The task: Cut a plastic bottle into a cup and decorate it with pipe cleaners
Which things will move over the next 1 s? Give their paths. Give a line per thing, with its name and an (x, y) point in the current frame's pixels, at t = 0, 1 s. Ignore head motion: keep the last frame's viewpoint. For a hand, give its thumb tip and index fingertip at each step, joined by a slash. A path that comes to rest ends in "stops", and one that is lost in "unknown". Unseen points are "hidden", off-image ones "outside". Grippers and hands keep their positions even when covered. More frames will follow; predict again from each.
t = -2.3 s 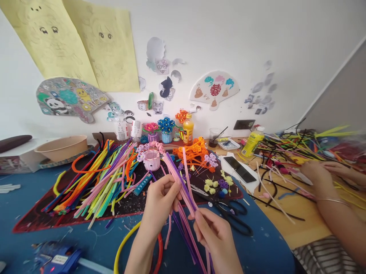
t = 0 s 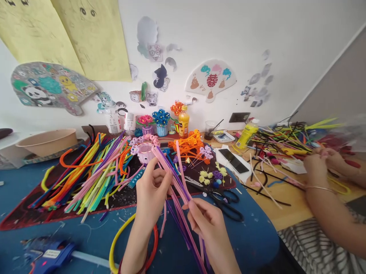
bunch of pink and purple pipe cleaners: (183, 193) (184, 201)
left hand: (172, 171)/(165, 160) (167, 189)/(165, 187)

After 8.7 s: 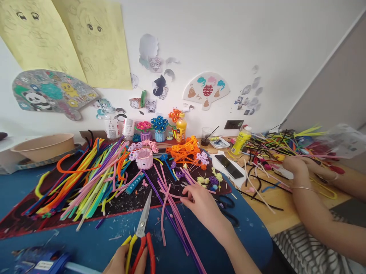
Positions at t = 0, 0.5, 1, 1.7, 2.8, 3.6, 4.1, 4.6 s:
bunch of pink and purple pipe cleaners: (176, 213) (176, 213) (177, 209) (179, 217) (182, 215) (182, 209) (177, 202) (168, 186)
short pink pipe cleaner piece: (163, 215) (163, 215) (166, 200) (173, 212) (132, 220) stops
right hand: (184, 198)/(184, 199) (185, 201)/(185, 206) (178, 205)/(179, 212) (182, 216)/(183, 217) (187, 222)/(190, 235) (185, 216)/(183, 227) (177, 200)/(175, 220) (172, 195)/(172, 216)

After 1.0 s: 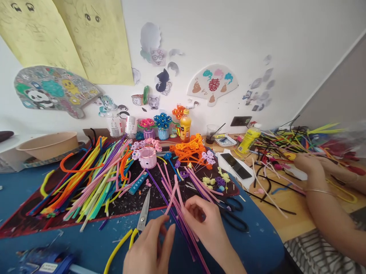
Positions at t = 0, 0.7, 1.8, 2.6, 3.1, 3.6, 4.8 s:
bunch of pink and purple pipe cleaners: (182, 213) (184, 222) (188, 220) (187, 214) (182, 206) (172, 189) (173, 198)
short pink pipe cleaner piece: (170, 202) (178, 215) (135, 220) stops
left hand: (167, 225)/(167, 220) (176, 184)/(181, 204) (176, 192)/(178, 203) (150, 196)/(153, 207) (183, 197)/(180, 216) (172, 187)/(172, 207) (171, 186)/(176, 204)
right hand: (183, 209)/(184, 216) (187, 219)/(188, 220) (193, 229)/(196, 242) (191, 222)/(189, 232) (182, 204)/(180, 224) (177, 199)/(176, 219) (184, 212)/(177, 232)

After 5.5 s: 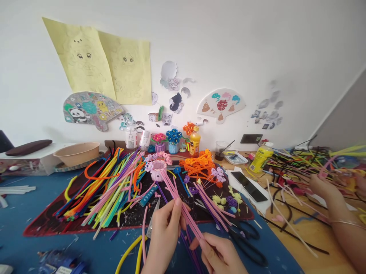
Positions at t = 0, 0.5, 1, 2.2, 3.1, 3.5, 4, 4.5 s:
bunch of pink and purple pipe cleaners: (186, 215) (185, 213) (186, 214) (219, 223) (199, 217) (197, 219) (195, 232) (193, 221)
left hand: (183, 198)/(189, 215) (181, 197)/(188, 214) (184, 198)/(185, 219) (183, 218)/(180, 224) (179, 212)/(179, 223) (189, 208)/(186, 220) (189, 210)/(188, 219) (193, 210)/(191, 220)

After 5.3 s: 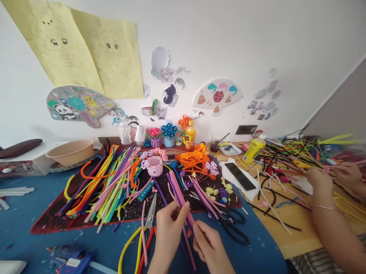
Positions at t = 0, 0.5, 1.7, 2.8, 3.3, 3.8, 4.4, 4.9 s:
bunch of pink and purple pipe cleaners: (188, 213) (191, 214) (202, 213) (195, 215) (187, 216) stops
short pink pipe cleaner piece: (143, 230) (143, 230) (143, 230) (146, 204) (173, 201) stops
left hand: (190, 202)/(181, 223) (189, 202)/(185, 220) (173, 200)/(174, 209) (148, 209)/(148, 219) (174, 191)/(174, 202) (175, 187)/(173, 201) (174, 188)/(174, 202) (172, 187)/(171, 202)
right hand: (192, 221)/(191, 241) (197, 221)/(197, 243) (205, 215)/(200, 233) (196, 219)/(193, 237) (189, 220)/(184, 240) (189, 220)/(184, 241) (189, 221)/(184, 243) (189, 223)/(188, 245)

